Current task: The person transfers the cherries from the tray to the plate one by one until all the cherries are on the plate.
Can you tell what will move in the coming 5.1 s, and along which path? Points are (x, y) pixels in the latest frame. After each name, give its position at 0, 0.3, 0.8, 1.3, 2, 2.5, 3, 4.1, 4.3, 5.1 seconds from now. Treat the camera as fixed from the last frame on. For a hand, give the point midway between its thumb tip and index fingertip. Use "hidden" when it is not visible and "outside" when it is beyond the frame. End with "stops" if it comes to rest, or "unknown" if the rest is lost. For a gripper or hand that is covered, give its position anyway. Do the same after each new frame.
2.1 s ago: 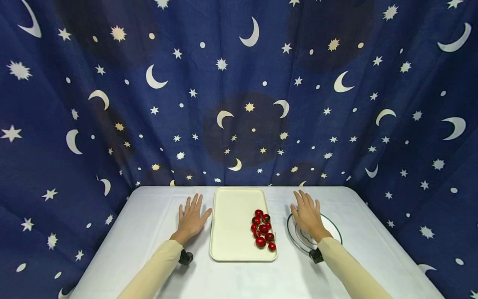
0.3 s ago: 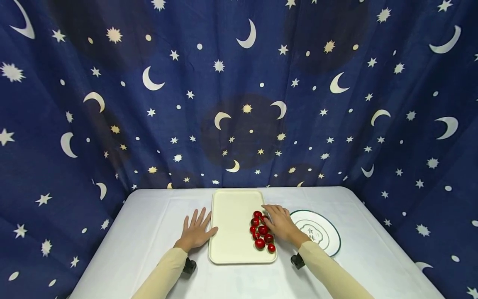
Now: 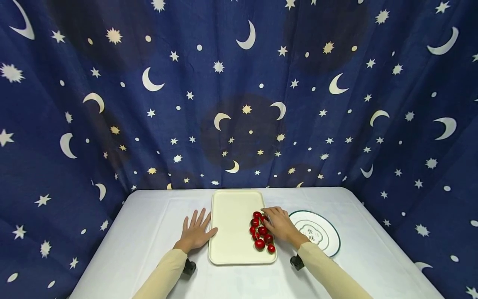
dark red cherry: (264, 219) (264, 218) (267, 215) (279, 210) (296, 212) (298, 218) (298, 219) (302, 223) stops
right hand: (270, 216) (270, 218) (273, 211) (286, 210) (302, 213) (305, 219) (306, 216) (266, 213) stops

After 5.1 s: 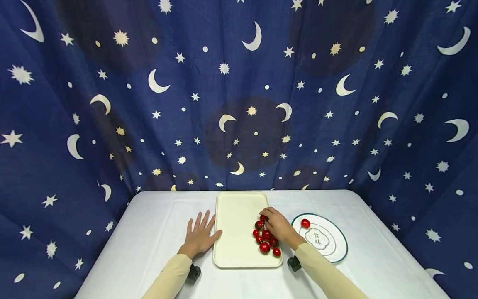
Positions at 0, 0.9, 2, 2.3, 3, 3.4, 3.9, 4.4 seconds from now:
dark red cherry: (264, 218) (288, 212) (303, 219) (304, 220) (308, 221) stops
right hand: (271, 219) (294, 214) (312, 220) (309, 216) (273, 215) (267, 220) (267, 223) (265, 224)

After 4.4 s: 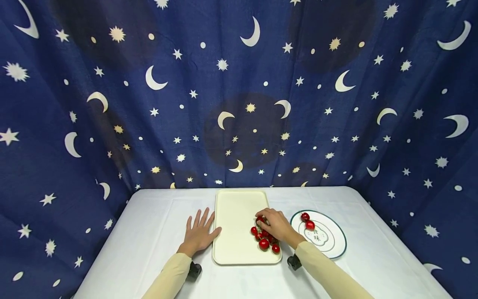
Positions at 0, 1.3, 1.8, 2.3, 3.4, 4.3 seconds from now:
dark red cherry: (261, 220) (290, 211) (300, 214) hidden (307, 219) (307, 219)
small red cherry: (271, 225) (271, 225) (271, 225) (271, 225) (271, 221) (275, 215)
right hand: (265, 221) (295, 211) (306, 215) (304, 212) (275, 221) (282, 217)

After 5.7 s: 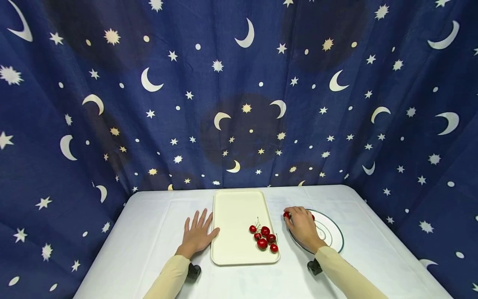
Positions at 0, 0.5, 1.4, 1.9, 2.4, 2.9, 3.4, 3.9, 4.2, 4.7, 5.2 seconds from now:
small red cherry: (287, 214) (294, 213) hidden hidden (314, 237) stops
small red cherry with stem: (252, 229) (252, 229) (252, 229) (252, 229) (252, 229) (252, 229) (253, 229) (258, 221) (265, 218) (288, 217) (297, 222)
right hand: (294, 215) (301, 214) (300, 209) (280, 211) (265, 214) (262, 217) (265, 222) (270, 214) (278, 211) (300, 211) (311, 215)

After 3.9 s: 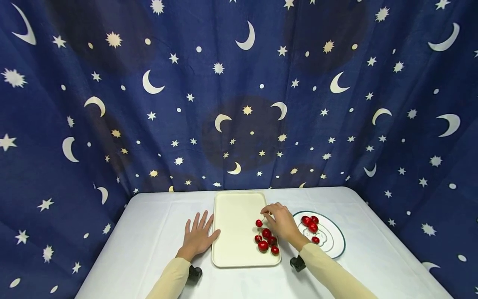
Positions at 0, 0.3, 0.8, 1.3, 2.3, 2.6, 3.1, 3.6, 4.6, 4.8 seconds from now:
small red cherry with stem: (258, 223) (266, 220) (288, 220) (298, 224) (304, 227) stops
dark red cherry: (267, 233) (267, 233) (267, 233) (267, 233) (267, 233) (267, 233) (266, 234) (267, 231) (281, 219) (288, 219)
right hand: (270, 216) (279, 213) (301, 213) (312, 217) (287, 218) (277, 221) (270, 226) (269, 230) (285, 219) (291, 220)

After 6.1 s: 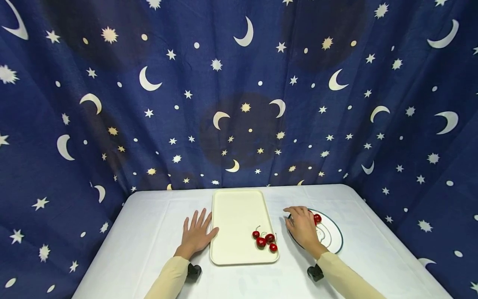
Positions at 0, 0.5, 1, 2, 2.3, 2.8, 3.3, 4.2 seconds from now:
small dark cherry with stem: (255, 234) (255, 234) (255, 234) (260, 231) (260, 229) (263, 221) (282, 218) (294, 219)
right hand: (293, 215) (276, 219) (262, 225) (261, 232) (262, 232) (266, 223) (285, 221) (298, 220)

